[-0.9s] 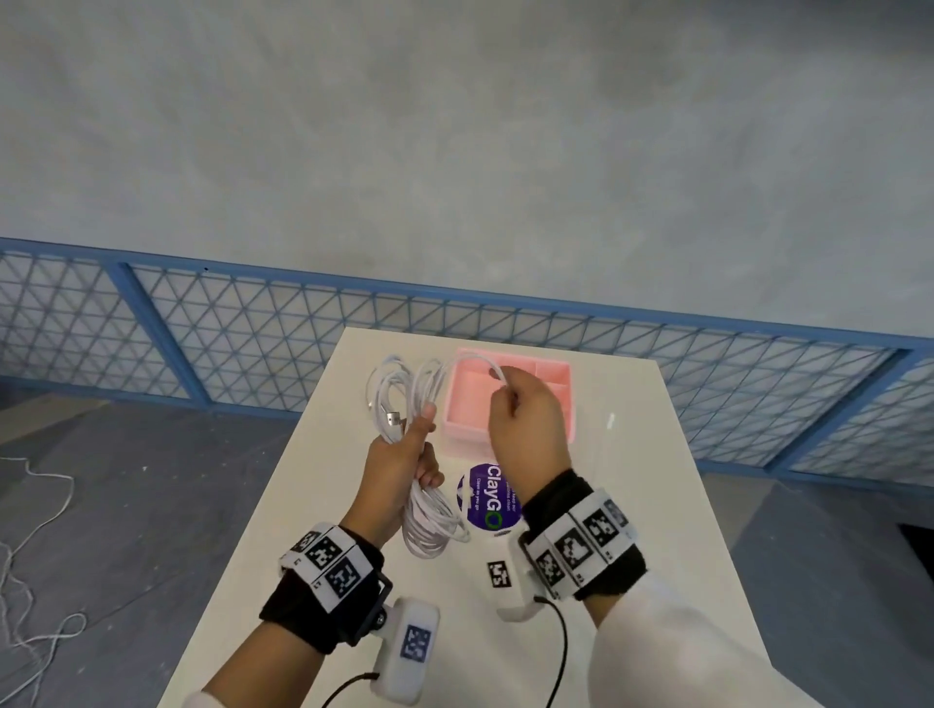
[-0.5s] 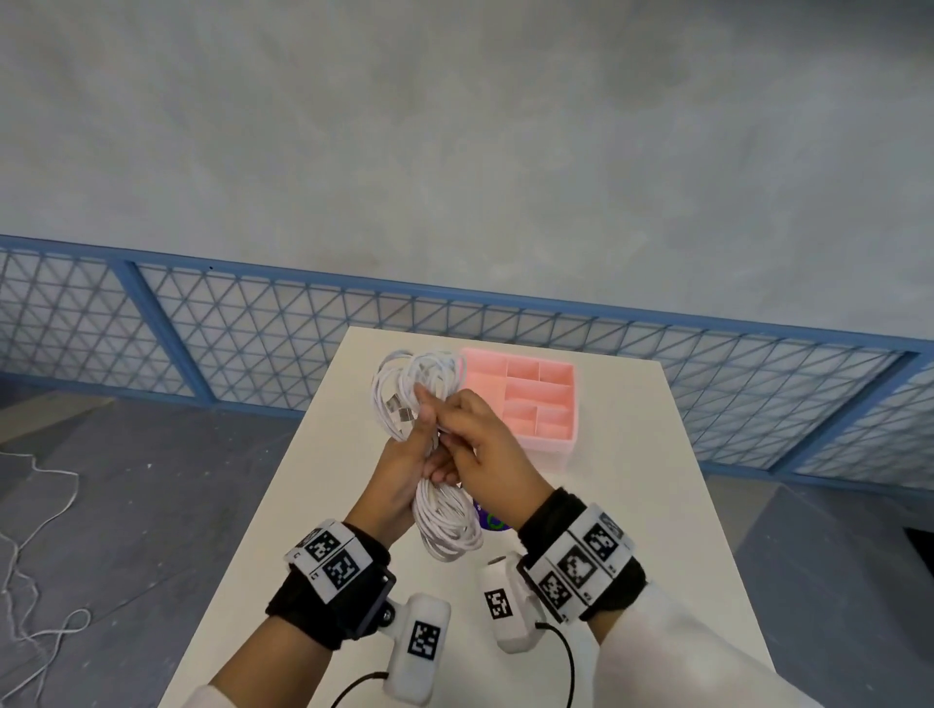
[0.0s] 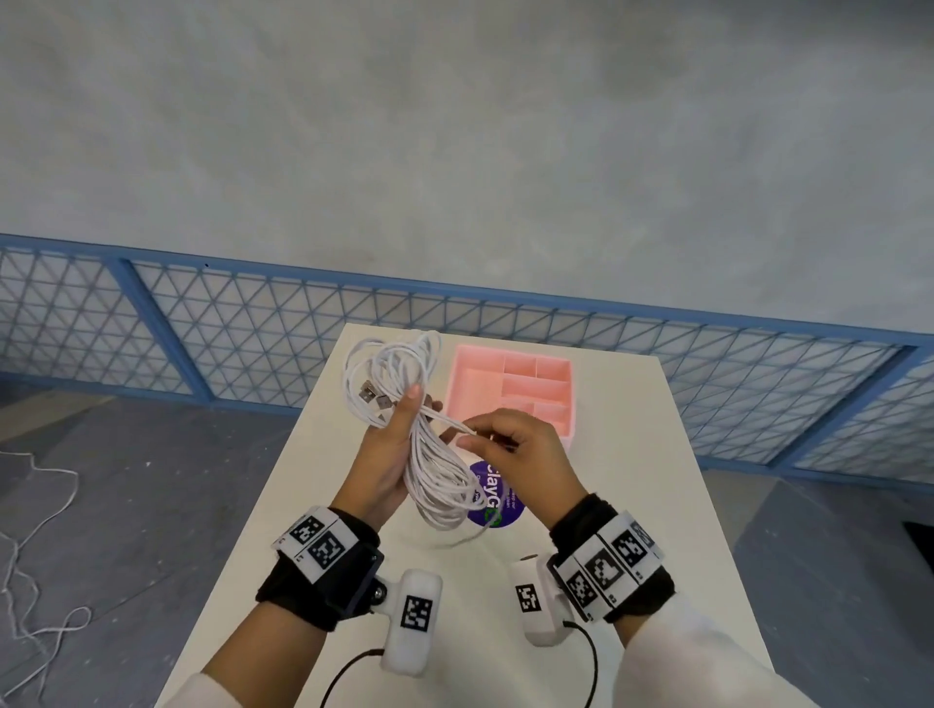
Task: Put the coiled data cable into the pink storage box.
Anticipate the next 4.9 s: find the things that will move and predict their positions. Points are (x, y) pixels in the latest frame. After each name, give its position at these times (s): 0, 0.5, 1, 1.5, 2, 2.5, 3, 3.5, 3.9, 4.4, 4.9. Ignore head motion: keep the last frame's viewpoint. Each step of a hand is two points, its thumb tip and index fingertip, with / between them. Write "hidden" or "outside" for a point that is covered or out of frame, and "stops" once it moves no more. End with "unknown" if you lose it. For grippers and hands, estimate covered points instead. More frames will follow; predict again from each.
white data cable: (413, 428) (372, 398) (446, 441) (443, 450) (495, 517) (505, 476) (547, 457) (505, 461) (496, 474) (501, 466) (495, 467)
clear plastic drawer of the pink storage box: (528, 451) (528, 451) (528, 451) (528, 451) (528, 451) (528, 451) (502, 439) (499, 462) (488, 471) (490, 460) (488, 455)
left hand: (416, 384)/(433, 400) (379, 360)/(380, 385) (460, 407)/(472, 420) (448, 413)/(469, 431) (491, 494)/(527, 501) (524, 471)/(537, 478) (506, 452)/(500, 456) (512, 488)/(521, 490) (501, 507)/(507, 514) (502, 502)/(501, 511) (498, 488)/(506, 500)
right hand: (461, 439)/(456, 429) (530, 512)/(503, 499) (444, 492)/(459, 475) (448, 483)/(451, 447) (488, 544)/(492, 486) (513, 514)/(515, 470) (555, 485)/(565, 449) (525, 477)/(511, 444) (506, 481)/(493, 474) (512, 481)/(514, 451) (495, 462)/(505, 454)

